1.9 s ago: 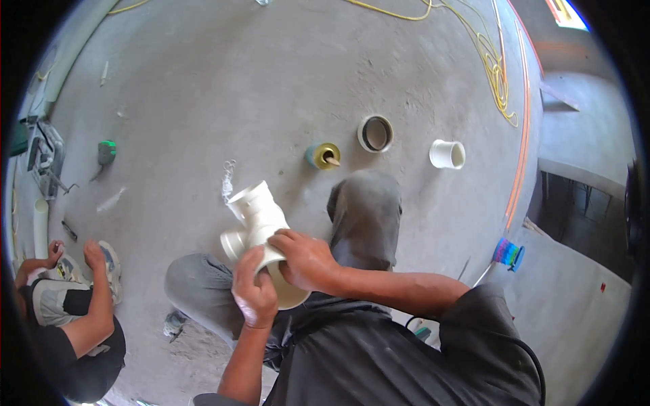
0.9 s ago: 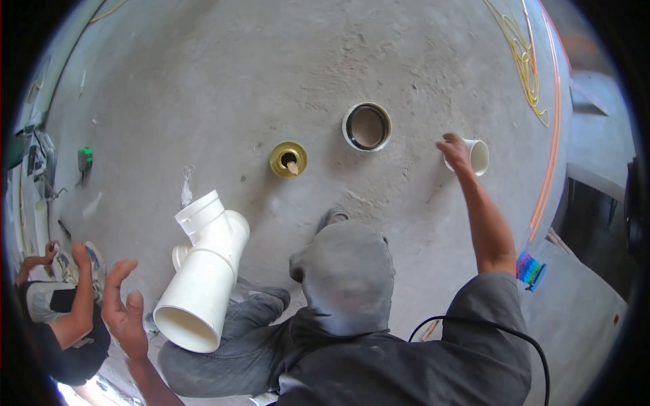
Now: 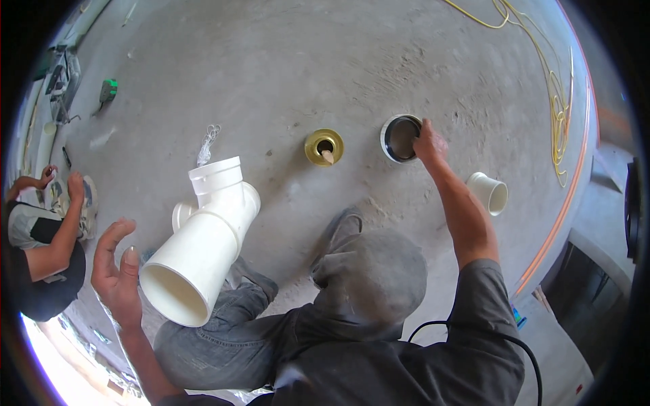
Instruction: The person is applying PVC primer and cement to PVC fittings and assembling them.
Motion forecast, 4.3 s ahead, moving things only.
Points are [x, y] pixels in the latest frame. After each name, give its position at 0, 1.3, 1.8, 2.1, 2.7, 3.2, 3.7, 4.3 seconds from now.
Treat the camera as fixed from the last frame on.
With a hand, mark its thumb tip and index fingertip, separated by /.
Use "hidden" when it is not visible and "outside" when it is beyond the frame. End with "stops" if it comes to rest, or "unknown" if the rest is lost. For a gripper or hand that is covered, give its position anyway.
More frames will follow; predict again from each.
white ribbed PVC lock nut: [403, 138] [403, 139] [431, 148] [381, 120] [154, 240] [132, 220] [158, 216] [222, 273]
red-brown thin ring: hidden [404, 139] [429, 148] [401, 136] [192, 230] [381, 174] [384, 216] [384, 216]
black rubber gasket ring: [404, 138] [440, 220] stops
left hand: [133, 251]/[125, 226] [125, 247]/[126, 224] [115, 258]/[113, 226] [115, 285]/[137, 193] [111, 328]/[134, 243] [57, 281]/[90, 221] [65, 266]/[100, 217] [154, 302]/[138, 270]
right hand: [416, 138]/[425, 124] [422, 133]/[426, 125] [446, 140]/[449, 135] [394, 109]/[409, 109] [201, 167]/[214, 153] [413, 154]/[406, 139] [392, 196]/[391, 179] [179, 291]/[193, 241]

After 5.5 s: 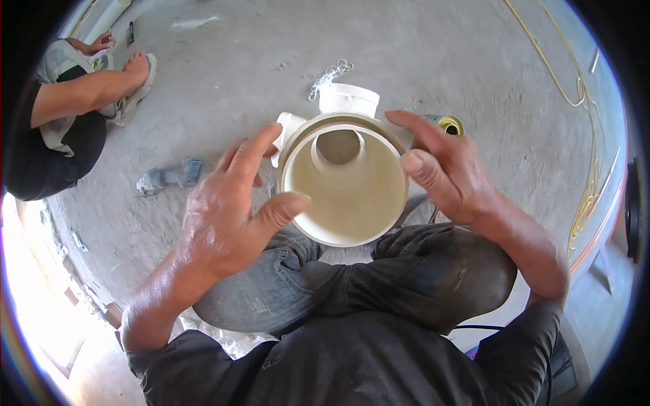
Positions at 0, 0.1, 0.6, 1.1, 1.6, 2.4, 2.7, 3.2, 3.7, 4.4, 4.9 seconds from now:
white ribbed PVC lock nut: [342, 173] [343, 150] stops
red-brown thin ring: [449, 216] [449, 216] [449, 216] [448, 219] [587, 134] [508, 55] [508, 73] [467, 76] [450, 73] [424, 87] [386, 140]
left hand: [312, 207]/[267, 130] [300, 193]/[264, 123] [246, 133]/[245, 102] [243, 130]/[241, 100] [560, 233]/[536, 119] outside/[402, 55] [453, 42]/[438, 79] outside/[423, 2] outside/[415, 5] [331, 25]/[353, 16] [307, 85]/[310, 65]
right hand: [402, 157]/[400, 125] [443, 148]/[433, 124] [476, 255]/[476, 255] [454, 227]/[456, 230] [579, 124]/[585, 116] [559, 50]/[536, 61] [545, 39]/[519, 55] [493, 48]/[471, 43] [476, 60]/[475, 64] [499, 64]/[485, 63] [448, 231]/[443, 189]

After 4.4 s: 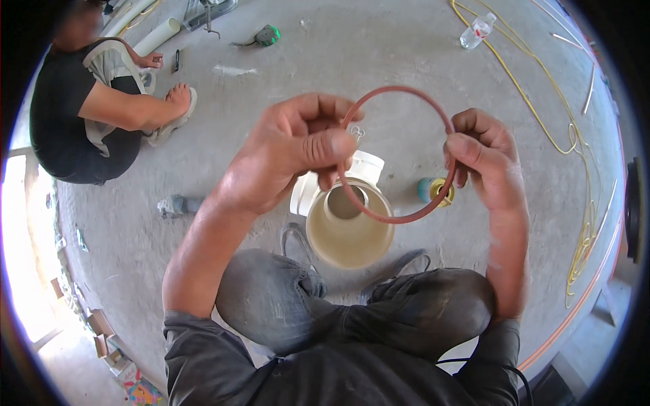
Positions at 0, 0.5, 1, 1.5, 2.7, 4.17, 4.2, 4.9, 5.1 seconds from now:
red-brown thin ring: [396, 154] [368, 187] [368, 189] [360, 189] [336, 241] [348, 193] stops
left hand: [345, 125]/[359, 109] [327, 150]/[330, 137] [334, 147]/[336, 131] [309, 184]/[306, 166] [250, 257]/[286, 232] [301, 213]/[305, 197] [298, 215]/[301, 196] [265, 170]/[271, 162] [261, 163]/[265, 154]
right hand: [452, 133]/[447, 132] [409, 241]/[406, 216] [402, 255]/[402, 233] [425, 195]/[417, 183] [430, 252]/[403, 230] [384, 178]/[382, 187] [384, 178]/[383, 186] [484, 287]/[483, 287] [463, 301]/[464, 301]

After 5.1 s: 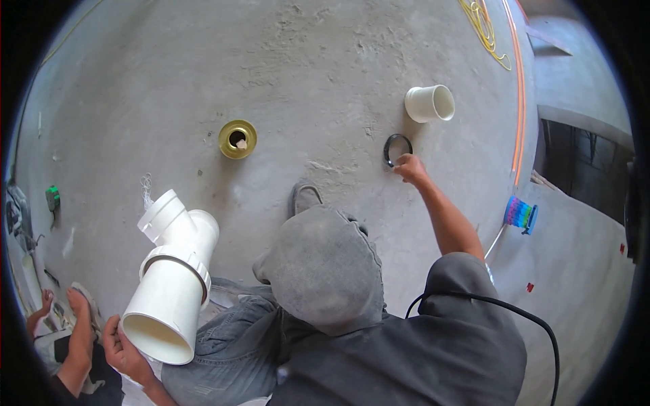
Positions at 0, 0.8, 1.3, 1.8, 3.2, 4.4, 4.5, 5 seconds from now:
black rubber gasket ring: [397, 150] [182, 260] [178, 327] [167, 323] [162, 327] [162, 319] [163, 317] [162, 327]
left hand: [119, 325]/[115, 315] [121, 351]/[119, 323] [177, 356]/[139, 326] [164, 346]/[140, 326] [144, 335]/[136, 326] [138, 324]/[133, 325] [141, 326]/[137, 321] [143, 353]/[124, 305]
right hand: [394, 169]/[395, 166] [241, 300]/[232, 306] [229, 358]/[223, 353] [208, 343]/[186, 347] [142, 319]/[126, 312] [128, 295]/[117, 297] [125, 300]/[122, 296] [116, 302]/[129, 291]

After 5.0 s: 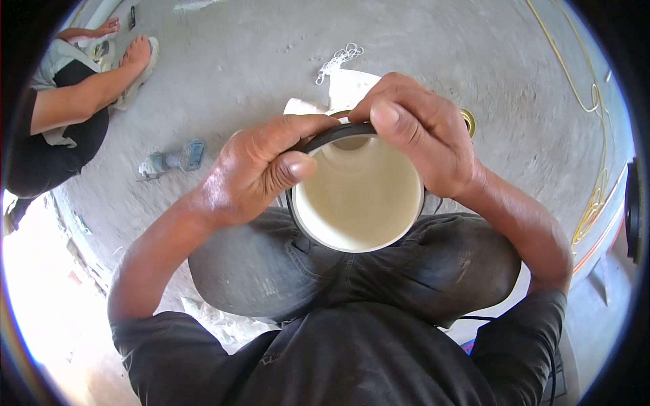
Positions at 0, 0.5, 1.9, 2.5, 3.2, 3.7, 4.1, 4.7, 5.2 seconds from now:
large white branched PVC fitting: [353, 162] [353, 162] [345, 158] [362, 152] [344, 147] [377, 162] [351, 171] [329, 177] [329, 178]
black rubber gasket ring: [355, 185] [358, 185] [363, 170] [353, 172] [353, 172] [353, 172] [353, 172] [353, 172] hidden
short white threaded PVC coupling: [531, 233] [531, 233] [531, 233] [531, 233] [522, 226] [537, 223] [591, 168] [438, 213] [401, 211]
left hand: [323, 188]/[336, 111] [311, 255]/[327, 119] [313, 213]/[296, 107] [300, 211]/[277, 105] [227, 127]/[228, 98] [327, 201]/[306, 113] [302, 100]/[332, 112] [298, 99]/[333, 127] [322, 153]/[334, 110]
right hand: [378, 106]/[366, 114] [424, 257]/[407, 117] [384, 206]/[384, 103] [425, 177]/[458, 95] [514, 240]/[526, 238] [537, 231]/[539, 235] unknown

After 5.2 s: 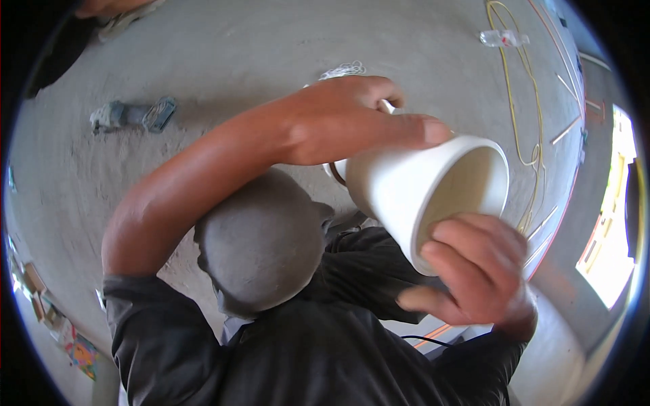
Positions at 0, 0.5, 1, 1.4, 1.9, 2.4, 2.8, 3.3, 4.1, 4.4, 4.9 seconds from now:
large white branched PVC fitting: [343, 167] [349, 143] [358, 132] [346, 127] [335, 134] [335, 135] [355, 115] [420, 73] [372, 143] [348, 148] [384, 138]
white ribbed PVC lock nut: [337, 167] [337, 167] [337, 167] [337, 167] [345, 139] [347, 139] [377, 158] [467, 167] [402, 115] [390, 107] [405, 118]
red-brown thin ring: [339, 171] [339, 171] [339, 157] [338, 149] [338, 141] [338, 149] [354, 156] [409, 181] [390, 117] [385, 106] [399, 116]
short white threaded PVC coupling: [432, 198] [398, 181] [394, 182] [374, 183] [357, 216] [350, 229] [362, 251] [381, 191] [399, 120] [403, 104] [426, 116]
left hand: [433, 137]/[383, 110] [420, 102]/[392, 131] [398, 98]/[376, 118] [290, 119]/[284, 144] [303, 123]/[310, 154] [274, 107]/[277, 138] [288, 78]/[293, 80] outside [274, 132]/[281, 96] [291, 94]/[279, 90] [388, 84]/[356, 100]
right hand: [418, 289]/[451, 250] [409, 292]/[437, 158] [444, 260]/[471, 132] [440, 126]/[416, 144] [374, 120]/[355, 150] [369, 103]/[356, 123] [415, 92]/[403, 94] [505, 104]/[491, 86] [420, 197]/[433, 154] [415, 209]/[411, 154] [423, 218]/[412, 162]

